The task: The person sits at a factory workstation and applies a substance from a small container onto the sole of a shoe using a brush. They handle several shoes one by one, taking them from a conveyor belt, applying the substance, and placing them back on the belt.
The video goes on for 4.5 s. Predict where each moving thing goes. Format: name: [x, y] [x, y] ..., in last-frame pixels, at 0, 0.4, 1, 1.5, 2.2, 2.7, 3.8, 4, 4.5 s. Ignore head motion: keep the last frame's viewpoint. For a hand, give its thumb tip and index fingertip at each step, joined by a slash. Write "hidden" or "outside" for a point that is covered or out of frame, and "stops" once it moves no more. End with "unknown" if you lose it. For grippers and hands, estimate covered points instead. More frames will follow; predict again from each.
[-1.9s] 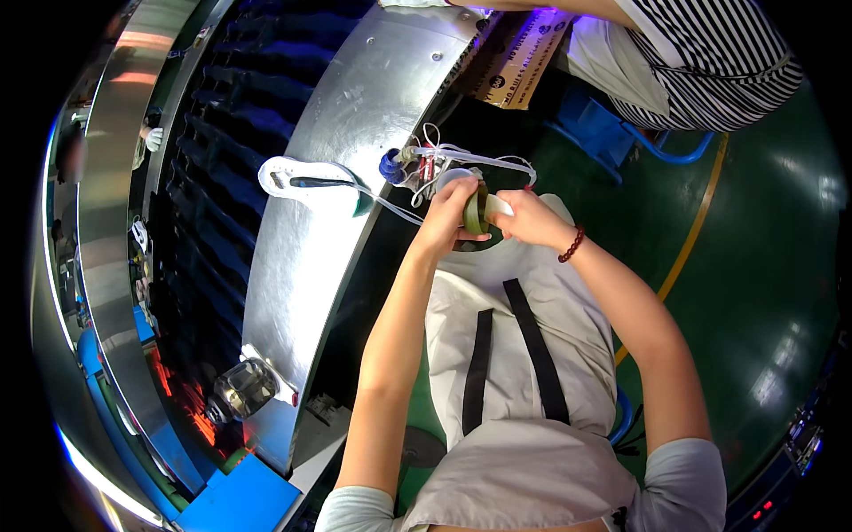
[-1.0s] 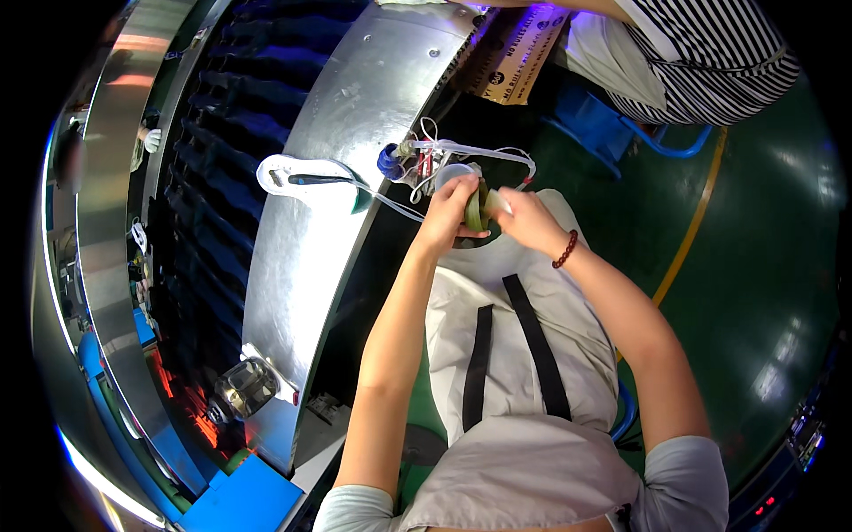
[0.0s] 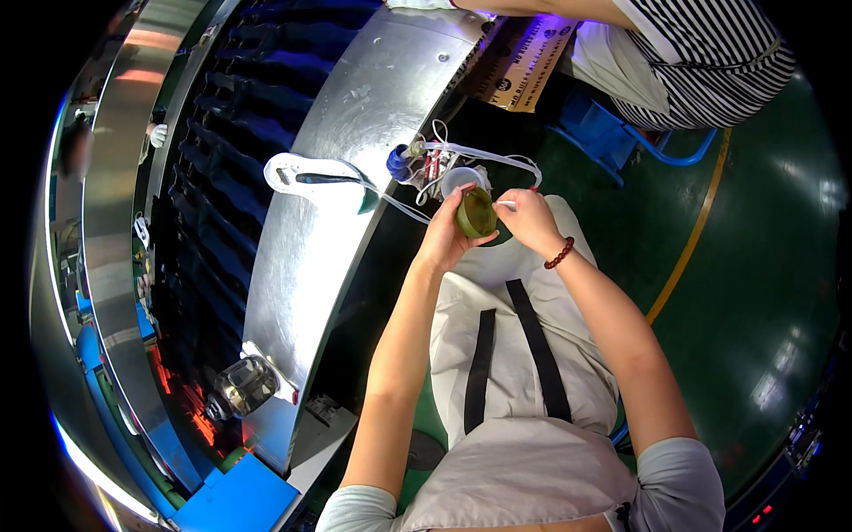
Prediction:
white square scraper pad: [506, 205] [529, 205] [484, 222] [467, 216] [470, 208] [469, 202] [471, 201] [471, 201] [467, 212]
left hand: [454, 188]/[477, 184] [438, 205]/[466, 193] [457, 211]/[485, 201] [462, 201]/[488, 199] [458, 195]/[484, 192] stops
right hand: [498, 207]/[500, 206] [523, 213]/[525, 194] [491, 224]/[491, 219] [477, 220]/[476, 217] [476, 209]/[476, 207] [474, 205]/[475, 204] [471, 206]/[478, 206] [472, 205]/[479, 205] [467, 216]/[471, 213]

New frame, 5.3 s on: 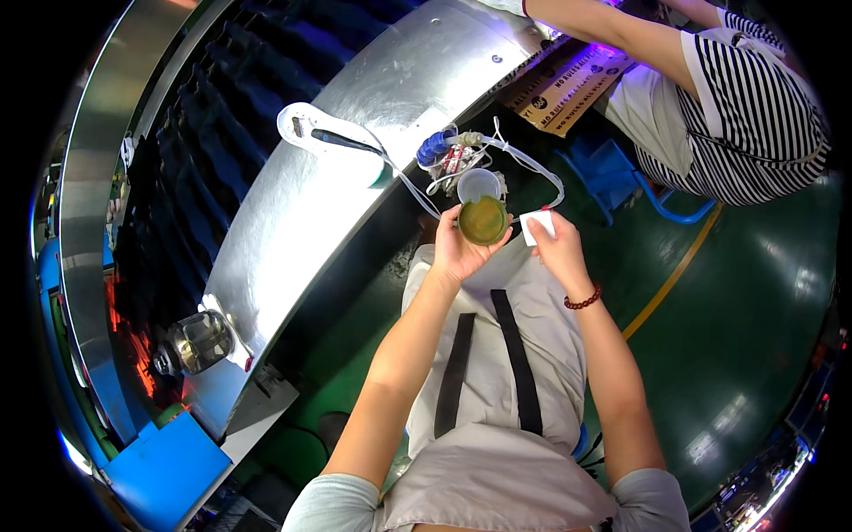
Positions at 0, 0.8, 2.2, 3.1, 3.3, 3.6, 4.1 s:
small olive-green cup: [482, 221] [500, 222] [512, 229] [505, 230] [502, 230] [499, 230] [503, 224]
white square scraper pad: [537, 227] [552, 231] [523, 217] [518, 230] [514, 230] [513, 229] [545, 230]
left hand: [460, 204]/[493, 198] [477, 208]/[513, 210] [517, 243]/[518, 201] [514, 253]/[520, 210] [510, 251]/[515, 208] [507, 252]/[509, 206] [515, 248]/[503, 193]

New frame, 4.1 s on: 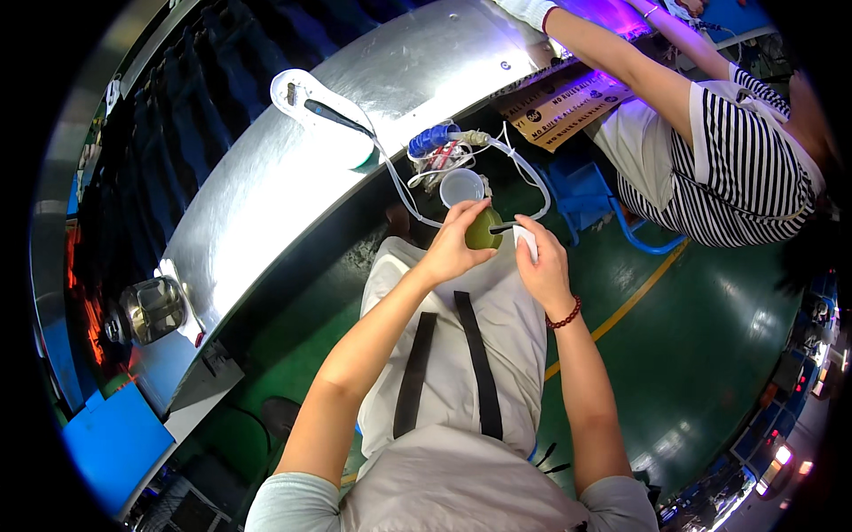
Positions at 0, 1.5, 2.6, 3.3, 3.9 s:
left hand: [491, 254]/[489, 198] [497, 264]/[489, 220] [499, 257]/[497, 218] stops
right hand: [523, 240]/[521, 225] [499, 244]/[495, 239] [500, 245]/[503, 242] stops

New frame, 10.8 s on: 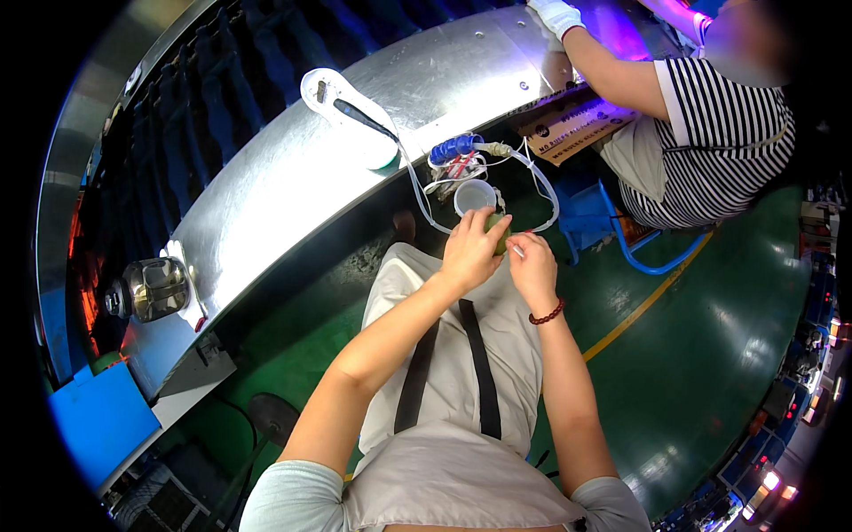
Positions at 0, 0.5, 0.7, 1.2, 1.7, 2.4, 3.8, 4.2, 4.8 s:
small olive-green cup: [499, 233] [494, 239] [491, 239] [474, 237] [472, 237] [487, 247] [484, 238] stops
white square scraper pad: [518, 250] [510, 252] [538, 247] [514, 241] [490, 228] [505, 246] [496, 247] [496, 251] [494, 245]
left hand: [497, 254]/[508, 217] [499, 260]/[500, 220] [499, 256]/[494, 218] [455, 221]/[482, 216] [459, 222]/[489, 221] [498, 268]/[493, 223] [483, 260]/[492, 216] [482, 264]/[494, 220] [485, 260]/[485, 214]
right hand: [511, 245]/[511, 244] [508, 249]/[508, 245] [526, 245]/[525, 238] [509, 237]/[508, 241] [490, 227]/[495, 232] [510, 247]/[509, 242] [506, 255]/[502, 247] [511, 256]/[506, 253] [502, 248]/[501, 246]

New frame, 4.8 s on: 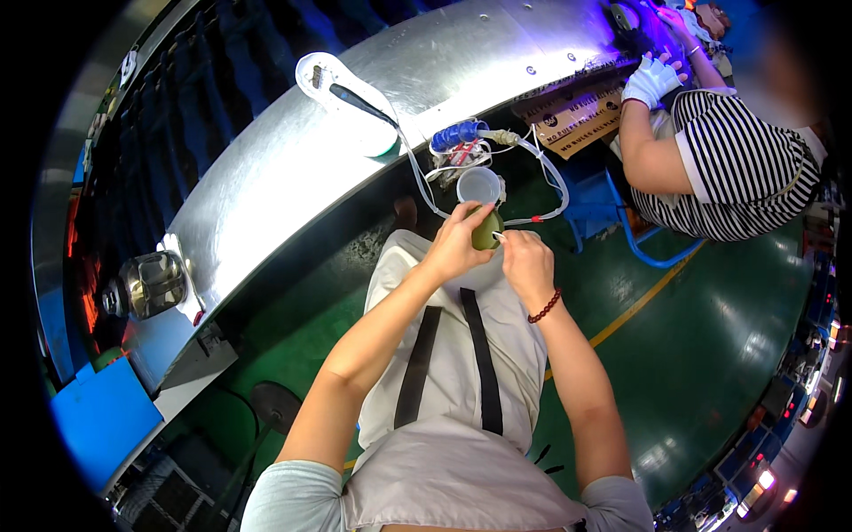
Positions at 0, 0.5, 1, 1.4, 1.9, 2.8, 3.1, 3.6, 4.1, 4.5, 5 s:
white square scraper pad: [498, 237] [498, 236] [502, 235] [500, 236] [502, 238] [499, 239] [498, 241] [499, 235] [501, 232] [500, 245] [522, 250]
right hand: [506, 241]/[505, 238] [509, 239]/[510, 239] [512, 236]/[513, 236] [511, 238]/[512, 238] [514, 239]/[515, 239] [514, 239]/[509, 237] [511, 239]/[507, 238] [518, 238]/[510, 235] [516, 234]/[512, 229] [521, 246]/[508, 243] [522, 247]/[520, 237]

